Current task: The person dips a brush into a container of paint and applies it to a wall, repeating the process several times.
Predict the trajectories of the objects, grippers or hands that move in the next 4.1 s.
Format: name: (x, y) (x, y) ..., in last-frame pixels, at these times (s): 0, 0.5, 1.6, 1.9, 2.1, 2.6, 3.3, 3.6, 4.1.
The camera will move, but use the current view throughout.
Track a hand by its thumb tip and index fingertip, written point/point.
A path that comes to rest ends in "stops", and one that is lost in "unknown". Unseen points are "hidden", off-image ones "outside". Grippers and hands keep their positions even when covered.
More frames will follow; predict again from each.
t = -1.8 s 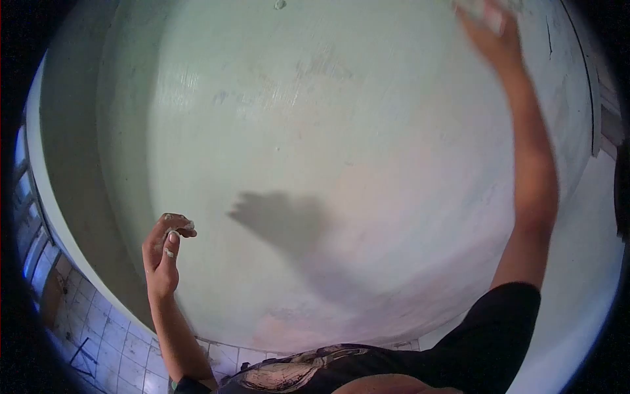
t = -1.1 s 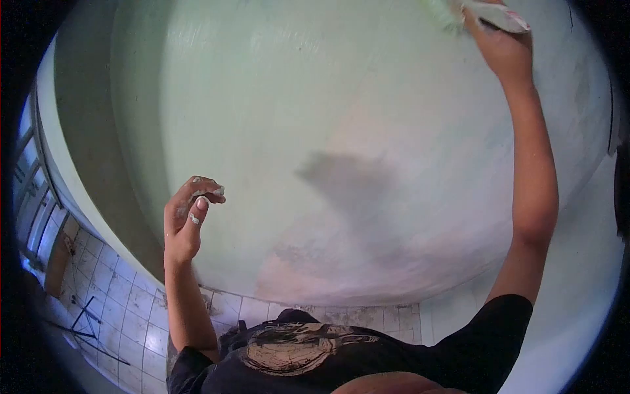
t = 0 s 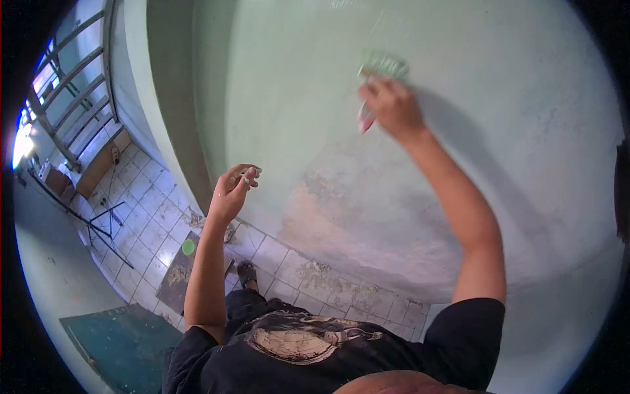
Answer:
paintbrush with white handle: (375, 84) (417, 19) (391, 95) (341, 167) (383, 105) (341, 163) (430, 54) (383, 116) hidden
left hand: (253, 170)/(257, 172) (258, 169)/(261, 172) (258, 190)/(258, 194) (254, 190)/(253, 193) (254, 188)/(253, 190) (254, 194)/(251, 195) (251, 192)/(251, 193) (263, 188)/(263, 189) (260, 173)/(260, 175)
right hand: (373, 97)/(369, 93) outside/(423, 5) (392, 110)/(385, 101) (343, 177)/(342, 172) (384, 112)/(384, 103) (344, 172)/(341, 166) (429, 69)/(427, 60) (387, 127)/(389, 119) unknown

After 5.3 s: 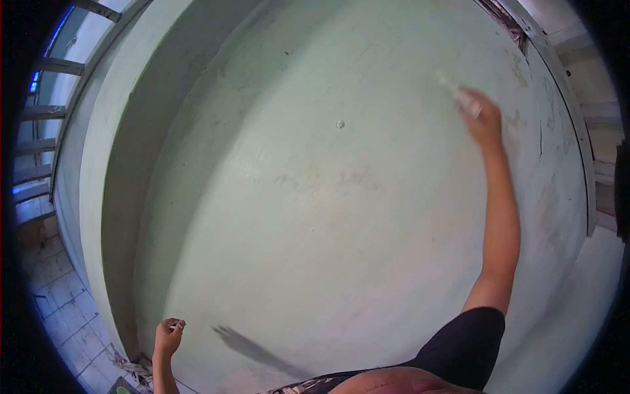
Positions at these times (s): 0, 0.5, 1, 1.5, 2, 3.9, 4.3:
paintbrush with white handle: (460, 96) (465, 97) (481, 62) (460, 129) (480, 68) (487, 58) (470, 150)
left hand: (182, 325)/(181, 326) (179, 318)/(179, 320) (187, 328)/(186, 329) (186, 319)/(184, 321) (386, 84)/(393, 67) (336, 56)/(331, 51) (273, 71)/(284, 68)
right hand: (462, 101)/(462, 92) (473, 90)/(472, 89) (478, 65)/(482, 58) (469, 126)/(464, 116) (476, 69)/(480, 61) (475, 68)/(480, 60) (463, 157)/(464, 142)

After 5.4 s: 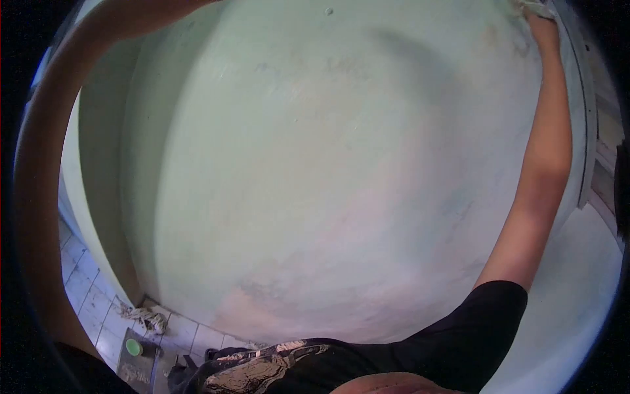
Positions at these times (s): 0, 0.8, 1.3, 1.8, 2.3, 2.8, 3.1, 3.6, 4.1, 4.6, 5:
paintbrush with white handle: (533, 7) (289, 294) (277, 312) (306, 221) (297, 227) (302, 229) (274, 274) (388, 186) (273, 273) (320, 233) (251, 348)
left hand: outside (151, 279)/(155, 262) (187, 339)/(187, 328) (179, 338)/(179, 328) (179, 329)/(178, 317) (177, 327)/(176, 316) (179, 325)/(179, 313) (177, 333)/(176, 320) (170, 334)/(169, 320) (180, 346)/(179, 332) (175, 354)/(174, 349)
right hand: (517, 4)/(521, 7) (298, 302)/(299, 297) (283, 311)/(281, 309) (295, 224)/(303, 222) (299, 222)/(305, 224) (297, 232)/(303, 229) (282, 267)/(289, 263) (372, 161)/(376, 158) (276, 267)/(284, 265) (318, 218)/(319, 217) (253, 346)/(256, 345)

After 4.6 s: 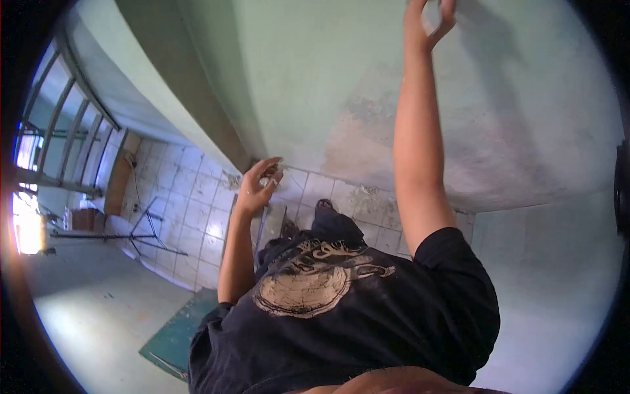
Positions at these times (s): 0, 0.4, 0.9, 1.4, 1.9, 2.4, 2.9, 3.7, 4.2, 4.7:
paintbrush with white handle: (431, 12) (360, 180) (403, 233) (395, 238) (322, 237) (311, 235) (339, 204) (268, 222) (239, 208) (239, 208)
left hand: (278, 176)/(277, 160) (275, 195)/(276, 190) (311, 238)/(308, 240) (285, 278)/(284, 276) (252, 293)/(253, 293) (242, 270)/(243, 271) (267, 247)/(266, 247) (248, 258)/(248, 257) (232, 238)/(233, 238) (232, 232)/(236, 232)
right hand: outside (363, 177)/(366, 176) (406, 231)/(407, 228) (399, 237)/(401, 233) (326, 237)/(328, 231) (313, 234)/(316, 228) (341, 201)/(343, 200) (270, 221)/(269, 217) (240, 205)/(242, 202) (241, 204)/(244, 201)

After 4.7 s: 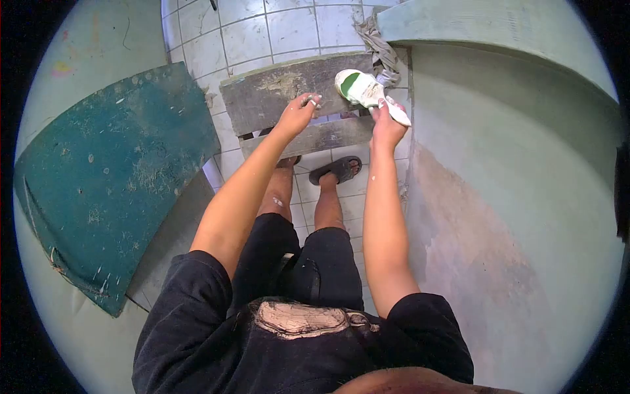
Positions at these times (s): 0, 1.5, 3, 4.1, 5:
paintbrush with white handle: (372, 96) (357, 94) (369, 90) (371, 95) (372, 98)
left hand: (317, 99)/(318, 99) (333, 78)/(335, 84) (341, 75)/(341, 79) (339, 73)/(342, 79) (348, 70)/(344, 76)
right hand: (385, 103)/(389, 102) (362, 99)/(354, 92) (371, 90)/(374, 88) (376, 95)/(379, 93) (374, 99)/(376, 98)

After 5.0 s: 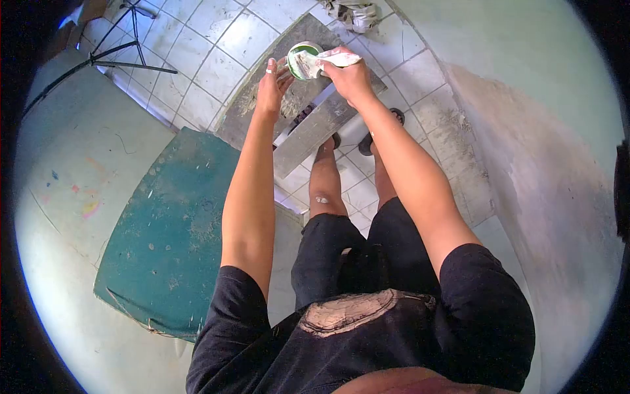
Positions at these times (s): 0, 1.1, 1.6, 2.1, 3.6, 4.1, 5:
paintbrush with white handle: (319, 62) (348, 74) (561, 279) (546, 319) (558, 285) (567, 287) (558, 306)
left hand: (269, 59)/(285, 60) (261, 121)/(288, 107) (445, 209)/(451, 181) (513, 279)/(498, 233) (538, 262)/(532, 234) (559, 243)/(541, 220) (549, 214)/(531, 207)
right hand: (322, 62)/(326, 59) (378, 86)/(374, 85) (552, 285)/(554, 284) (537, 323)/(541, 318) (554, 288)/(555, 285) (558, 291)/(561, 290) (550, 313)/(553, 309)

